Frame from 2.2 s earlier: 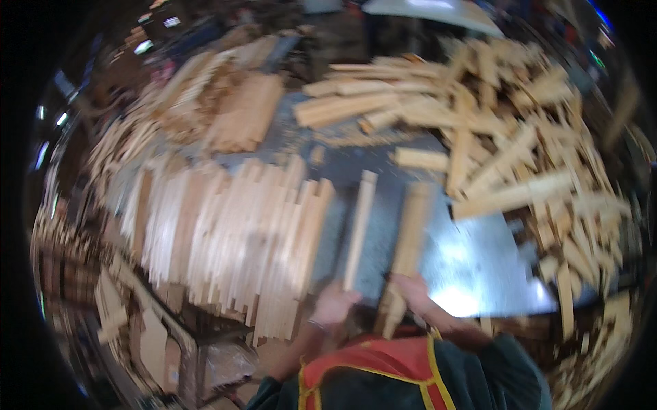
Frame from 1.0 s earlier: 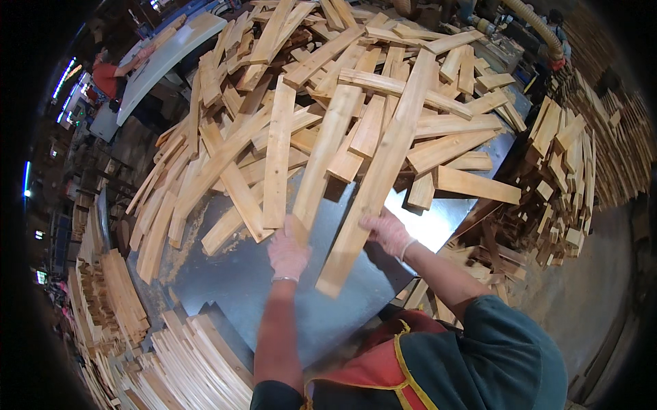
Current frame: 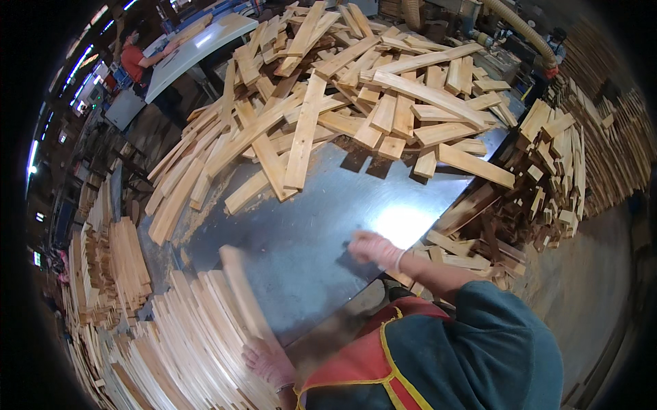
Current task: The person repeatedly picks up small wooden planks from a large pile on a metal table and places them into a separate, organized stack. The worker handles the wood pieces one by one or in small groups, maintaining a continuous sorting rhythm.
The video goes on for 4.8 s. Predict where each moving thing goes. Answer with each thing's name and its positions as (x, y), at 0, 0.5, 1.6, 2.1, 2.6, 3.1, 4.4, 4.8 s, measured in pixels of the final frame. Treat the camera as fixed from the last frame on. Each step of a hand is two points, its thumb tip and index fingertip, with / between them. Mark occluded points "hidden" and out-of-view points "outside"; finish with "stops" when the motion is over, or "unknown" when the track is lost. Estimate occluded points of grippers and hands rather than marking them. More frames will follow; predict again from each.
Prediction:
wooden plank: (244, 305) (232, 303) (236, 317) hidden hidden hidden hidden hidden
wooden plank: (475, 166) (470, 166) (388, 184) (281, 281) (242, 305) hidden hidden hidden
wooden plank: hidden hidden (333, 132) (301, 170) (292, 199) (284, 216) hidden hidden
wooden plank: (431, 97) (431, 97) (431, 97) (431, 97) (413, 103) (369, 68) hidden hidden
bundle of wooden planks: hidden hidden hidden hidden hidden hidden (269, 313) (286, 291)
left hand: (272, 346)/(251, 340) (291, 324)/(264, 307) (273, 344)/(249, 339) (312, 329)/(292, 317) (282, 281)/(252, 263) (298, 276)/(278, 264) (279, 401)/(286, 395) (247, 343)/(248, 351)
right hand: (354, 245)/(352, 244) (472, 171)/(473, 154) (375, 183)/(370, 168) (295, 253)/(299, 243) (404, 117)/(395, 96) (357, 96)/(332, 89) (269, 278)/(272, 269) (265, 271)/(279, 257)

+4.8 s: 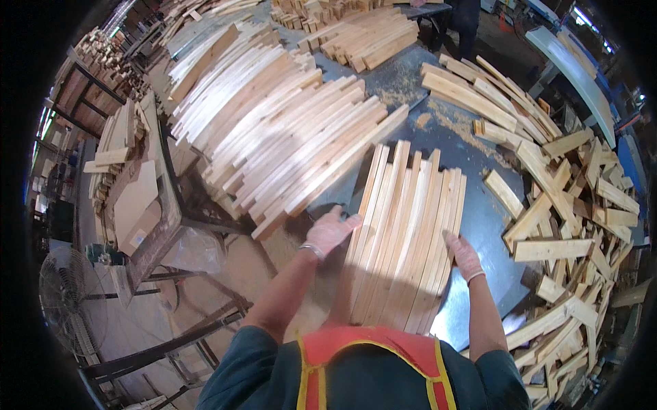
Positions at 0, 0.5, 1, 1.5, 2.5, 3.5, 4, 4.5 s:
bundle of wooden planks: (403, 241) (429, 191) (311, 115) (280, 135) (267, 131) stops
wooden plank: hidden hidden hidden hidden hidden (491, 245) (342, 168) (333, 155)
wooden plank: hidden hidden hidden hidden (194, 75) (226, 114) (226, 114) (256, 97)
left hand: (360, 223)/(337, 213) (402, 180)/(370, 146) (242, 99)/(248, 78) (203, 129)/(200, 117) (143, 106)/(143, 102) (433, 273)/(436, 248) (320, 174)/(321, 153) (269, 99)/(274, 78)
right hand: (445, 235)/(449, 240) (470, 210)/(473, 204) (328, 133)/(346, 115) (275, 153)/(296, 143) (298, 220)/(315, 209) (470, 260)/(478, 250) (451, 316)/(459, 309) (431, 319)/(441, 317)

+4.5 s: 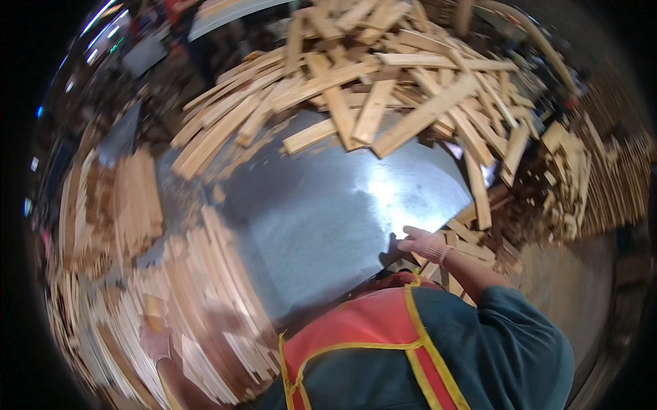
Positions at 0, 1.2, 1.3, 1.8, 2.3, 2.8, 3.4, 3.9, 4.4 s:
wooden plank: (161, 343) (395, 193) (380, 201) hidden hidden hidden hidden hidden hidden
wooden plank: hidden (443, 127) (439, 133) (470, 174) (581, 151) hidden hidden hidden hidden
wooden plank: hidden (489, 184) (489, 184) (489, 184) (489, 184) (469, 186) (393, 82) (398, 17) (398, 17)
wooden plank: hidden hidden hidden hidden hidden hidden (369, 91) (369, 91) (406, 138)
wooden plank: hidden hidden hidden hidden hidden hidden (483, 124) (459, 133) (471, 145)
left hand: (165, 331)/(146, 319) (380, 224)/(371, 209) (369, 233)/(363, 227) (264, 288)/(245, 275) (340, 254)/(326, 228) (394, 256)/(388, 230) (372, 291)/(362, 267) (382, 277)/(373, 254) (417, 184)/(408, 179)
right hand: (403, 247)/(405, 234) (472, 175)/(478, 163) (462, 185)/(463, 177) (456, 217)/(454, 219) (555, 165)/(562, 173) (453, 248)/(445, 242) (435, 147)/(421, 137) (465, 126)/(478, 119) (450, 177)/(443, 176)

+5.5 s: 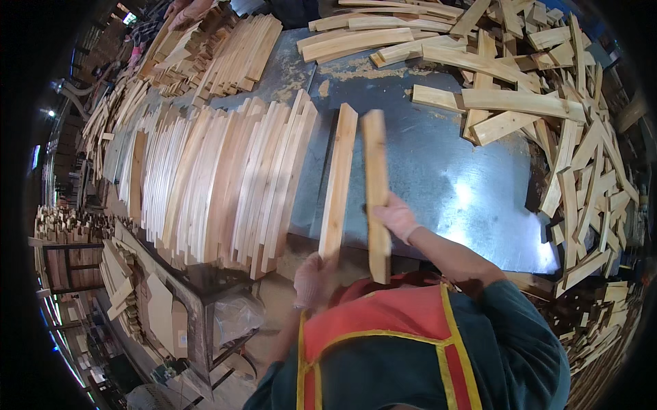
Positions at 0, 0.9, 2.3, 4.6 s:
wooden plank: hidden (587, 263) (502, 191) (497, 210)
wooden plank: hidden (517, 248) (353, 191) hidden
left hand: (330, 261)/(321, 256) (429, 166)/(433, 132) (349, 235)/(351, 220) (429, 145)/(428, 106)
right hand: (372, 207)/(375, 201) (574, 269)/(578, 280) (463, 239)/(468, 220) (501, 282)/(503, 271)

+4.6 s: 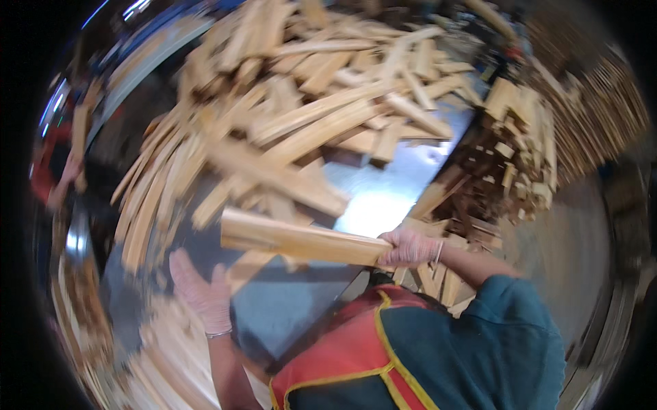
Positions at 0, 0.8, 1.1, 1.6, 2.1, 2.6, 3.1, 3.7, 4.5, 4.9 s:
wooden plank: hidden (257, 167) (253, 256) (217, 334) (227, 349) hidden hidden hidden hidden hidden
wooden plank: hidden hidden (282, 185) (292, 195) (284, 280) (222, 334) (224, 341) hidden hidden hidden
wooden plank: hidden hidden (307, 158) (307, 158) (307, 158) (275, 214) (223, 319) (228, 338) hidden hidden
wooden plank: hidden hidden (243, 276) (243, 276) (243, 276) (243, 276) (259, 286) (258, 284) (254, 282) (229, 328)
wooden plank: hidden hidden hidden hidden (257, 229) (257, 229) (257, 229) (257, 229) (254, 279) (238, 322)
left hand: (218, 269)/(186, 254) (269, 184)/(256, 178) (260, 261)/(264, 248) (253, 357)/(227, 355) (292, 280)/(288, 275) (241, 352)/(219, 352) (264, 340)/(250, 338) (267, 320)/(237, 319) (286, 298)/(267, 302) (268, 342)/(239, 336)
right hand: (379, 260)/(374, 247) (454, 117)/(457, 110) (373, 208)/(360, 191) (295, 214)/(304, 188) (319, 297)/(308, 279) (315, 208)/(303, 199) (292, 283)/(271, 259) (294, 295)/(283, 281) (274, 288)/(284, 285) (363, 210)/(344, 189)

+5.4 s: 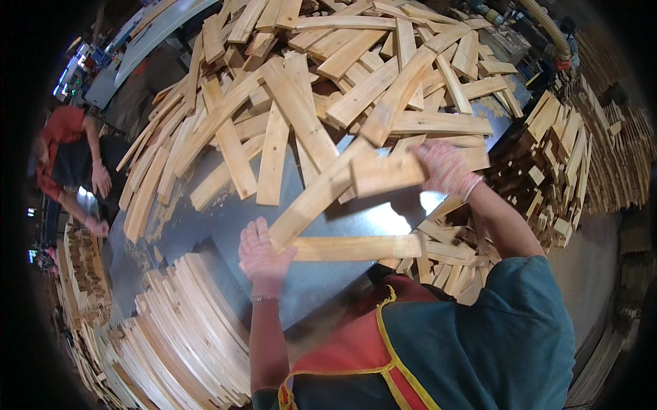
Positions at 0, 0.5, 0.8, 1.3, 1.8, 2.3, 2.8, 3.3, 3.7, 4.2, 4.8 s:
wooden plank: (320, 195) (268, 259) (240, 299) (223, 304) hidden hidden hidden hidden hidden hidden hidden
wooden plank: (395, 171) (382, 138) (297, 168) (239, 275) (229, 309) hidden hidden hidden hidden hidden hidden
wooden plank: (398, 94) (398, 94) (398, 94) (398, 94) (287, 136) (283, 230) (229, 292) (227, 291) hidden hidden hidden
wooden plank: (303, 118) (303, 118) (303, 118) (303, 118) (303, 118) (308, 129) (266, 278) (234, 290) (236, 300) hidden hidden
wooden plank: (349, 248) (349, 248) (349, 248) (349, 248) (349, 248) (349, 248) (349, 248) (319, 240) (299, 255) (238, 277) (236, 292)
wooden plank: hidden hidden (342, 221) (342, 221) (342, 221) (342, 221) (342, 221) (331, 215) (307, 248) (248, 270) (244, 288)
wooden plank: (275, 149) (275, 149) (275, 149) (275, 149) (275, 149) (275, 149) (275, 149) (275, 149) (275, 149) (271, 146) (248, 289)
left hand: (291, 252)/(258, 220) (283, 297)/(277, 278) (258, 307)/(244, 298) (262, 318)/(240, 307) (288, 303)/(260, 285) (297, 272)/(292, 255) (261, 330)/(240, 326) (278, 329)/(248, 319) (306, 284)/(286, 273) (268, 304)/(243, 301) (281, 310)/(257, 299)
right hand: (424, 183)/(411, 149) (412, 161)/(405, 122) (325, 200)/(324, 151) (241, 293)/(253, 297) (334, 131)/(324, 109) (308, 146)/(310, 141) (280, 286)/(281, 264) (357, 252)/(347, 216) (329, 284)/(316, 252) (275, 162)/(276, 157) (268, 275)/(265, 265)

